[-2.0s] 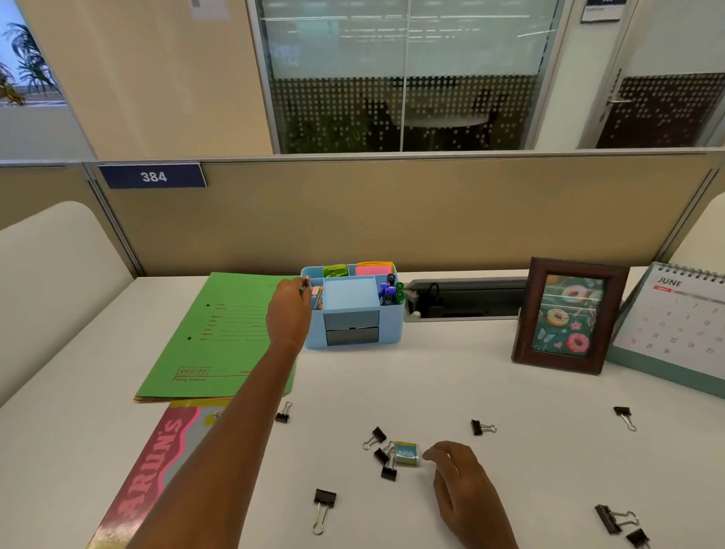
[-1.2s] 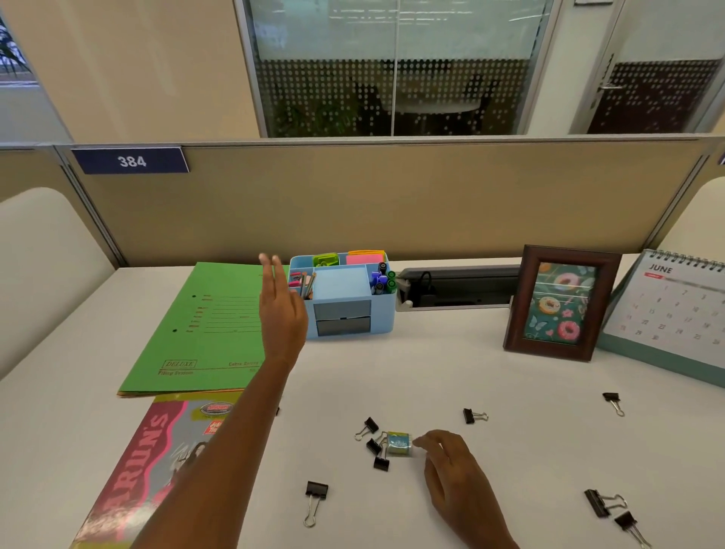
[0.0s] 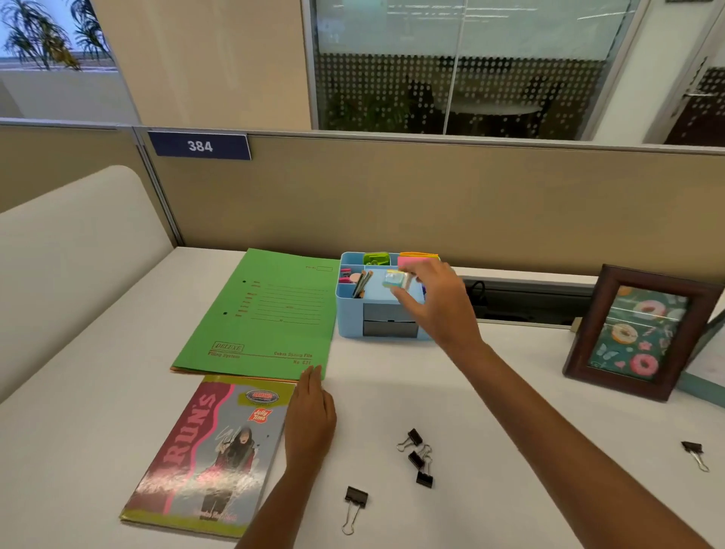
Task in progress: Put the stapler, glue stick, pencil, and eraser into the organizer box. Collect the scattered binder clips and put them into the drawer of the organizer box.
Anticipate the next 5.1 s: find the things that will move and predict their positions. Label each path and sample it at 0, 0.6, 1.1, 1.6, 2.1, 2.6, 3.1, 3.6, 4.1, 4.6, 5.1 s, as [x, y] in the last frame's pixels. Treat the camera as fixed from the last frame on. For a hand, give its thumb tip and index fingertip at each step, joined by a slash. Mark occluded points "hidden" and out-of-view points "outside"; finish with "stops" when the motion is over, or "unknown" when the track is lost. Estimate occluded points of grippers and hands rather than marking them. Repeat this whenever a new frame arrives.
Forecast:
clear plastic organizer drawer: [386, 312] [386, 312] [386, 312] [386, 312] [392, 313] [390, 325] [398, 328] stops
black binder clip: [355, 501] [355, 501] [355, 501] [355, 501] [355, 501] [355, 501] [355, 501] [355, 501] [355, 501] [355, 501] [376, 386]
left hand: [321, 392]/[320, 376] [303, 390]/[305, 365] [313, 389]/[311, 364] [369, 427]/[371, 402] [371, 416]/[375, 380] [371, 416]/[376, 381] [327, 407]/[327, 391] [338, 376]/[347, 363] [393, 318]/[400, 302] [391, 457]/[363, 422] [373, 422]/[371, 410]
right hand: [395, 288]/[401, 271] [354, 265]/[359, 257] [380, 260]/[377, 254] [414, 359]/[403, 349] [386, 325]/[382, 321] [382, 340]/[383, 335] [419, 376]/[410, 361] [441, 423]/[422, 423] stops

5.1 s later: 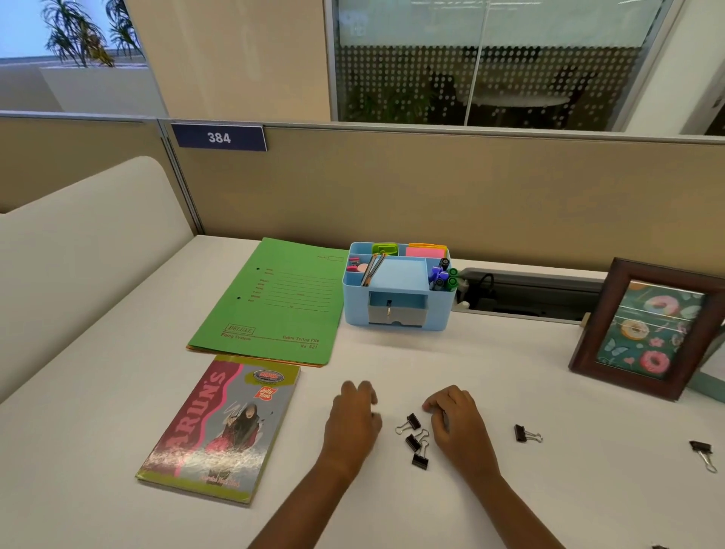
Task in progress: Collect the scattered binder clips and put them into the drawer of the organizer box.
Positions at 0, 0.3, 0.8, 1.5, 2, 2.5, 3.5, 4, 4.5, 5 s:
black binder clip: [376, 370] [389, 308] hidden hidden hidden hidden hidden hidden hidden hidden
black binder clip: hidden hidden hidden hidden [252, 546] [304, 462] [389, 325] hidden hidden hidden
left hand: [373, 405]/[372, 394] [394, 303]/[389, 299] [404, 290]/[402, 273] [353, 442]/[355, 415] [291, 527]/[295, 465] [299, 502]/[338, 458] [380, 320]/[381, 316] [393, 299]/[396, 278] [364, 391]/[363, 370] [377, 368]/[372, 332]
right hand: [441, 412]/[426, 412] [438, 410]/[425, 413] [436, 413]/[424, 414] [441, 411]/[427, 414] [447, 436]/[429, 424] [451, 448]/[432, 435] [453, 443]/[432, 435] [450, 442]/[430, 434] [437, 426]/[429, 413] [421, 410]/[400, 400]

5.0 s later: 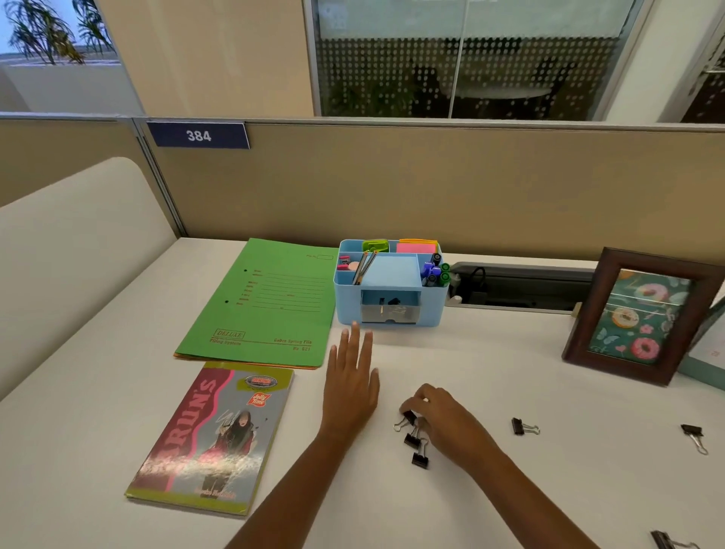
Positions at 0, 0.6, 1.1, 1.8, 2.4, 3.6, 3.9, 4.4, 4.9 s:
black binder clip: [408, 418] [419, 314] hidden hidden hidden hidden hidden hidden hidden
black binder clip: [412, 440] [412, 440] [412, 440] [416, 430] [407, 298] hidden hidden hidden hidden
black binder clip: [420, 460] [420, 460] [420, 460] [420, 460] [420, 460] [419, 376] [406, 297] hidden hidden
left hand: [372, 368]/[366, 331] [369, 344]/[370, 317] [368, 343]/[371, 320] [364, 401]/[359, 390] [374, 405]/[369, 393] [372, 407]/[369, 399] stops
right hand: [418, 408]/[397, 399] [419, 317]/[416, 306] [419, 304]/[419, 289] [405, 422]/[403, 409] [404, 294]/[404, 286] [410, 381]/[410, 373] [402, 293]/[404, 285] [470, 378]/[462, 363] [514, 438]/[510, 432]

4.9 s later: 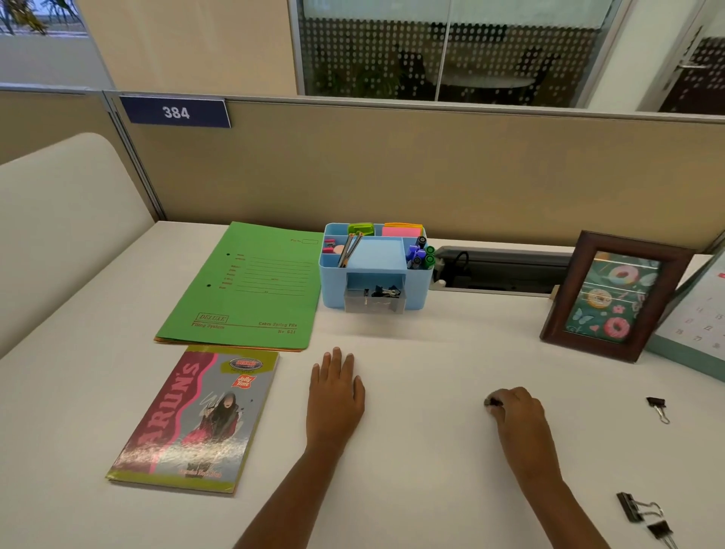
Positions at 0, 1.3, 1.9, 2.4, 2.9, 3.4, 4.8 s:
black binder clip: [657, 405] [657, 405] [653, 399] [534, 358] hidden hidden hidden
left hand: [355, 385]/[351, 379] [376, 393]/[374, 387] [420, 408]/[413, 399] [419, 407]/[413, 396] [414, 408]/[409, 399] [414, 404]/[411, 398] [409, 430]/[411, 417]
right hand: [494, 413]/[490, 408] [531, 355]/[523, 349] [650, 427]/[636, 415] [532, 367]/[523, 356] [386, 273]/[375, 266] [427, 314]/[417, 308] [539, 478]/[528, 458]

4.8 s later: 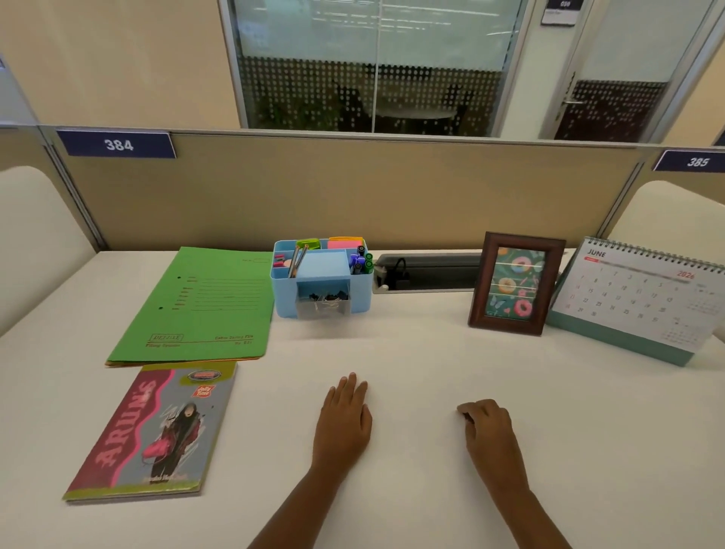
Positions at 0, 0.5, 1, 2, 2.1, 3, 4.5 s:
clear plastic organizer drawer: [323, 307] [323, 307] [323, 307] [323, 307] [323, 307] [323, 307] [322, 289]
large black binder clip: hidden [451, 400] [341, 292] hidden hidden hidden hidden
black binder clip: [561, 459] [561, 459] [561, 459] [561, 459] [561, 459] [342, 304] hidden
left hand: [361, 413]/[364, 404] [350, 401]/[352, 394] [355, 403]/[358, 386] [352, 402]/[352, 396] [351, 403]/[351, 397] [347, 401]/[336, 395] [348, 383]/[340, 384]
right hand: [472, 437]/[461, 421] [450, 415]/[439, 400] [339, 287]/[333, 282] [466, 421]/[468, 403] [472, 420]/[476, 402] [341, 303]/[340, 293] [333, 326]/[332, 310]

